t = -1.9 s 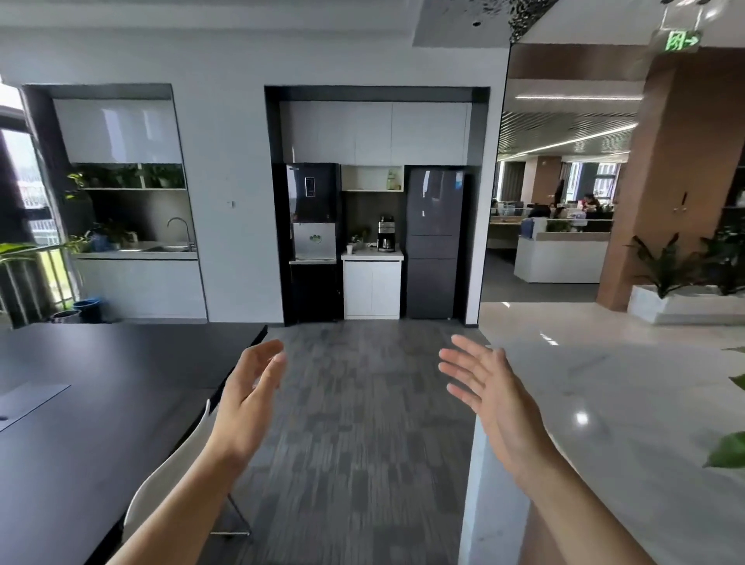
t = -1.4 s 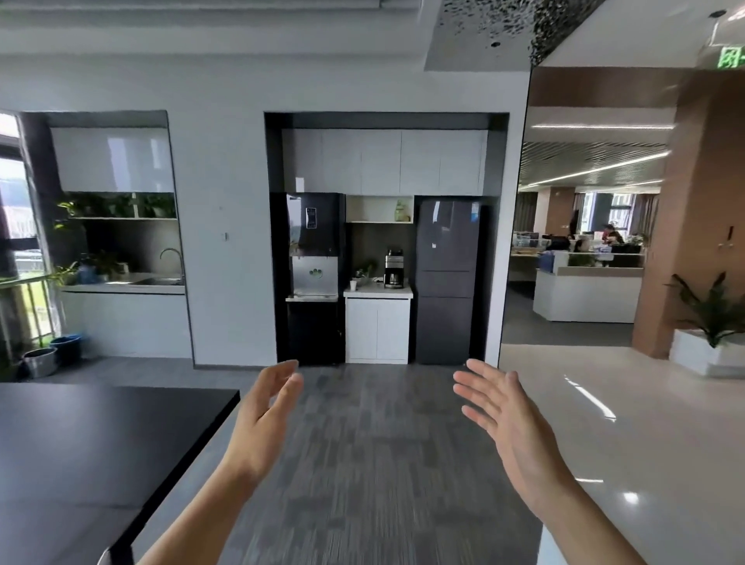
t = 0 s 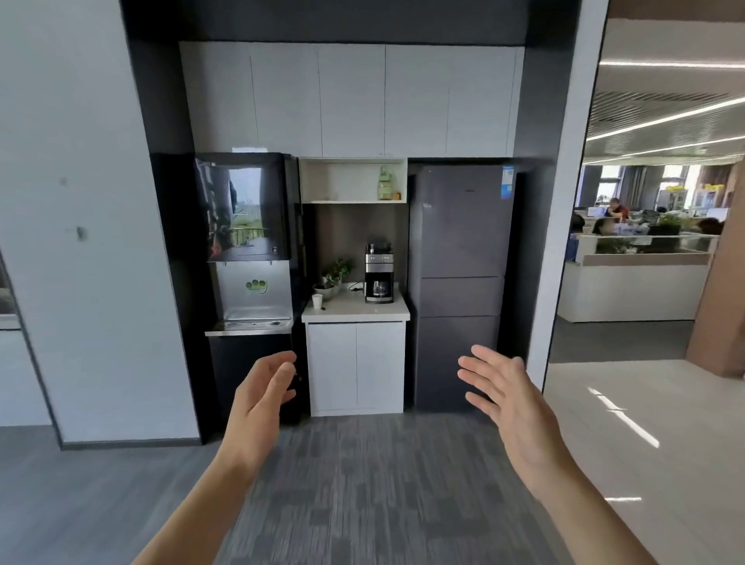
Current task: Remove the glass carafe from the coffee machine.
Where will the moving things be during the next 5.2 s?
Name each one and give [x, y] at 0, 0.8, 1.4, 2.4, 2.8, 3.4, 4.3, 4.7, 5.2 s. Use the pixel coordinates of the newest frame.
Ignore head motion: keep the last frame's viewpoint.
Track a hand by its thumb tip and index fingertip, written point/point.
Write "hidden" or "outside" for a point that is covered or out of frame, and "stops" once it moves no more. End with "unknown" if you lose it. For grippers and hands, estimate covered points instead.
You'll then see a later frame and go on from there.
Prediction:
left hand: [285, 365]/[299, 354] [309, 277]/[318, 277] [340, 250]/[346, 253] [361, 261]/[363, 264] [365, 277]/[368, 279] [369, 279]/[370, 283] [372, 277]/[370, 286] [372, 279]/[371, 285] [368, 278]/[365, 284]
right hand: [515, 361]/[470, 348] [394, 264]/[391, 272] [397, 242]/[394, 249] [396, 264]/[389, 270] [395, 271]/[387, 279] [393, 274]/[385, 274] [386, 283]/[388, 285] [385, 281]/[388, 283] [383, 277]/[385, 284]

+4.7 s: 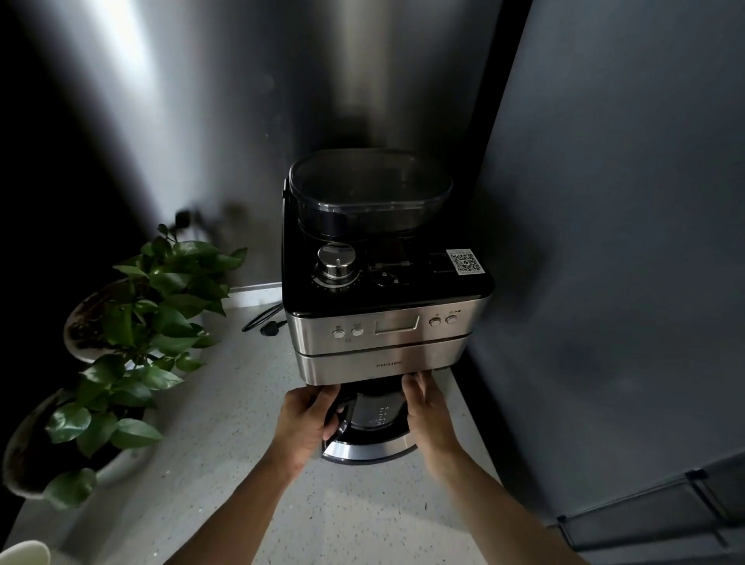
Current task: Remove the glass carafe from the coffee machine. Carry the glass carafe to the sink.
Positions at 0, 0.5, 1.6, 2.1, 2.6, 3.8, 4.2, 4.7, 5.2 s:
glass carafe with black hinged lid: [372, 409] [372, 437] outside hidden hidden hidden hidden hidden hidden
left hand: [340, 380]/[338, 416] [319, 426]/[307, 468] unknown
right hand: [403, 376]/[410, 359] [404, 390]/[401, 379] unknown

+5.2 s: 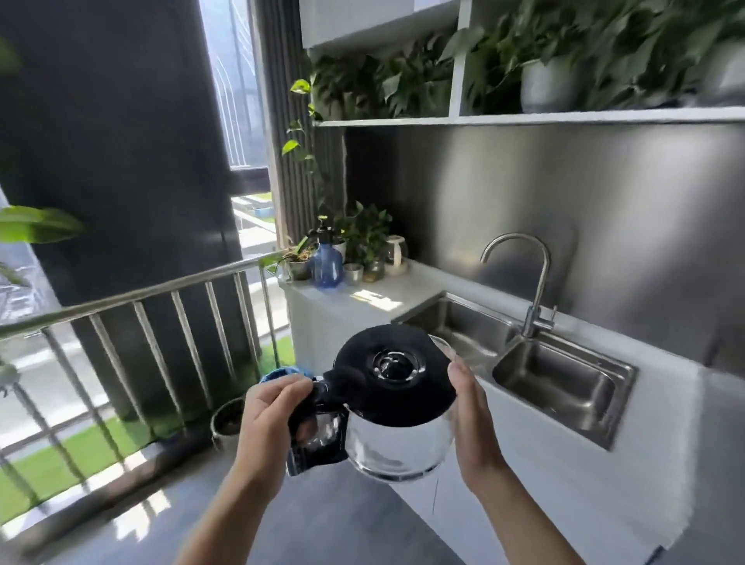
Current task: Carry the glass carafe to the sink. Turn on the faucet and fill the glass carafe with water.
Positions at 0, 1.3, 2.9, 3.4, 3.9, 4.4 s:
glass carafe with black hinged lid: [393, 403] [462, 276] [464, 251] [467, 282] [478, 284] [474, 270]
left hand: [311, 385]/[300, 421] [434, 257]/[425, 267] [446, 260]/[444, 263] [447, 269]/[441, 281] [458, 271]/[456, 278] [455, 257]/[455, 268]
right hand: [444, 363]/[420, 342] [494, 274]/[493, 266] [442, 220]/[454, 220] [532, 277]/[534, 272] [543, 307]/[553, 310] [548, 313]/[542, 321]

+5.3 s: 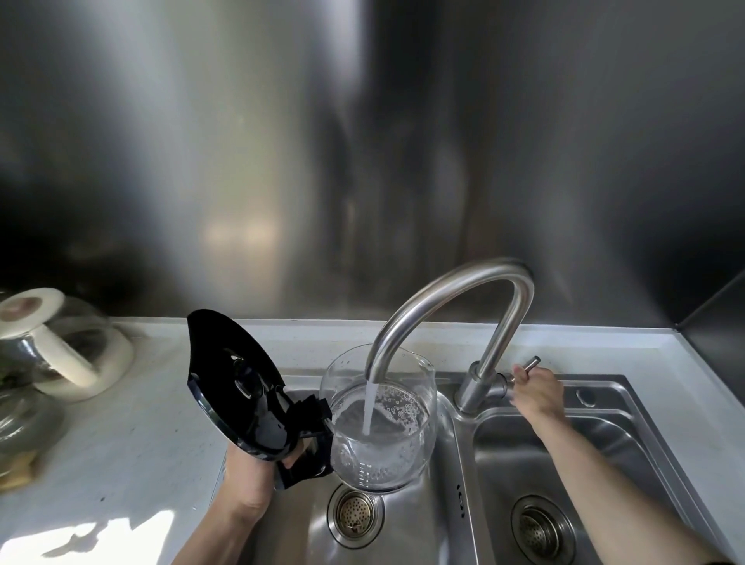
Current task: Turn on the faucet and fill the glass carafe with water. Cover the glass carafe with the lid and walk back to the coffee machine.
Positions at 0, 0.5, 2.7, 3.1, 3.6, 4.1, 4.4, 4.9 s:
glass carafe with black hinged lid: [377, 422] [374, 425] [378, 421] [372, 453] [332, 490] [267, 550] [209, 504] [162, 541]
left hand: [284, 416]/[289, 447] [283, 420]/[293, 450] [292, 416]/[298, 448] [283, 456]/[288, 478] unknown
right hand: [515, 366]/[515, 389] [514, 365]/[514, 390] [507, 369]/[504, 373] [541, 392]/[528, 373] outside [161, 440]/[162, 359] [257, 420]/[266, 364] [249, 455]/[285, 373]

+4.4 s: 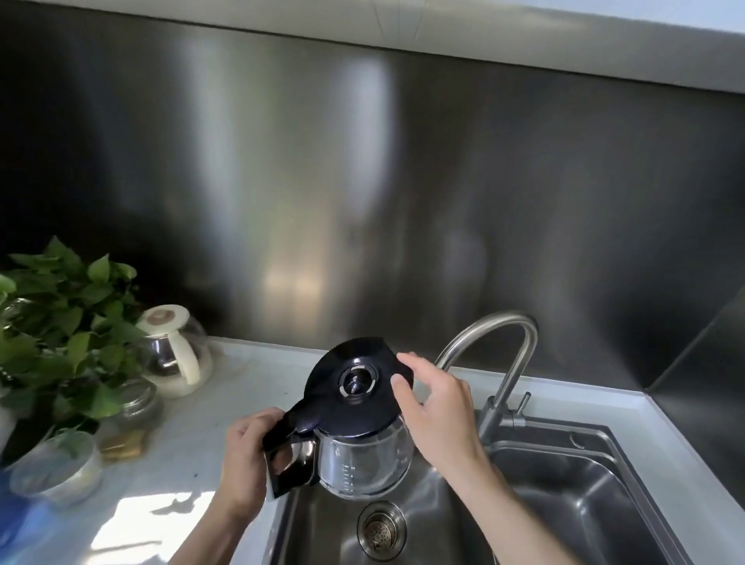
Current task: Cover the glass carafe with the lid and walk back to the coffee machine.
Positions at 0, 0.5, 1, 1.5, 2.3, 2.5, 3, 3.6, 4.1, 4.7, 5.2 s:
glass carafe with black hinged lid: [361, 425] [348, 433] [440, 480] outside hidden hidden hidden hidden hidden hidden hidden
left hand: [278, 414]/[281, 451] [255, 408]/[262, 451] [332, 427]/[319, 480] outside unknown
right hand: [396, 377]/[395, 351] [389, 396]/[401, 359] [492, 441]/[478, 394] outside unknown

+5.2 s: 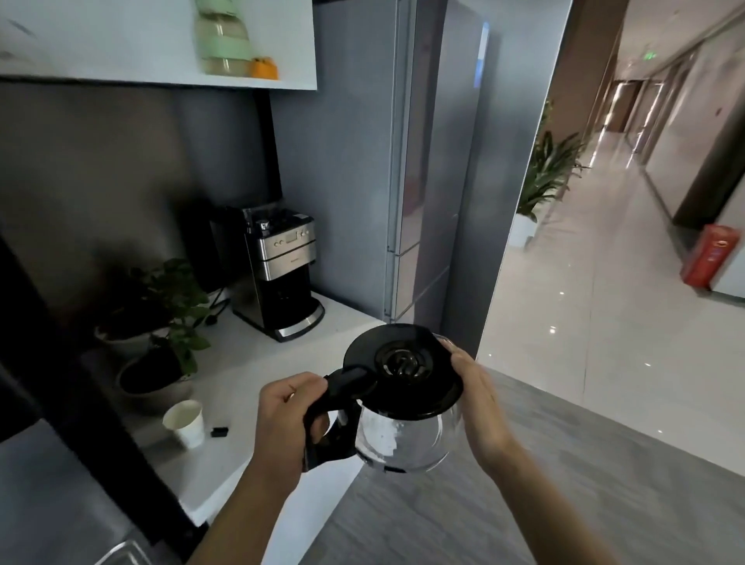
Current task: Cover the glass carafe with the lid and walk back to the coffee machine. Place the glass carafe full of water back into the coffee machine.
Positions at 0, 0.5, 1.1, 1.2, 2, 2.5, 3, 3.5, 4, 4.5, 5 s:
glass carafe with black hinged lid: [402, 398] [364, 309] [329, 294] [326, 291] [309, 288] [303, 291] [298, 293] stops
left hand: [324, 382]/[316, 413] [319, 309]/[319, 321] [293, 303]/[302, 310] [294, 302]/[305, 305] [284, 296]/[294, 298] [277, 298]/[285, 300] [271, 298]/[277, 303] [265, 294]/[274, 294] [264, 295]/[278, 285] [265, 288]/[268, 296] [264, 294]/[270, 300]
right hand: [452, 354]/[424, 336] [390, 282]/[370, 284] [337, 279]/[325, 275] [333, 277]/[321, 275] [312, 279]/[301, 272] [306, 281]/[300, 276] [299, 274]/[292, 278] [299, 277]/[296, 274] [298, 281]/[299, 279] [300, 284]/[308, 289] [310, 269]/[300, 271]

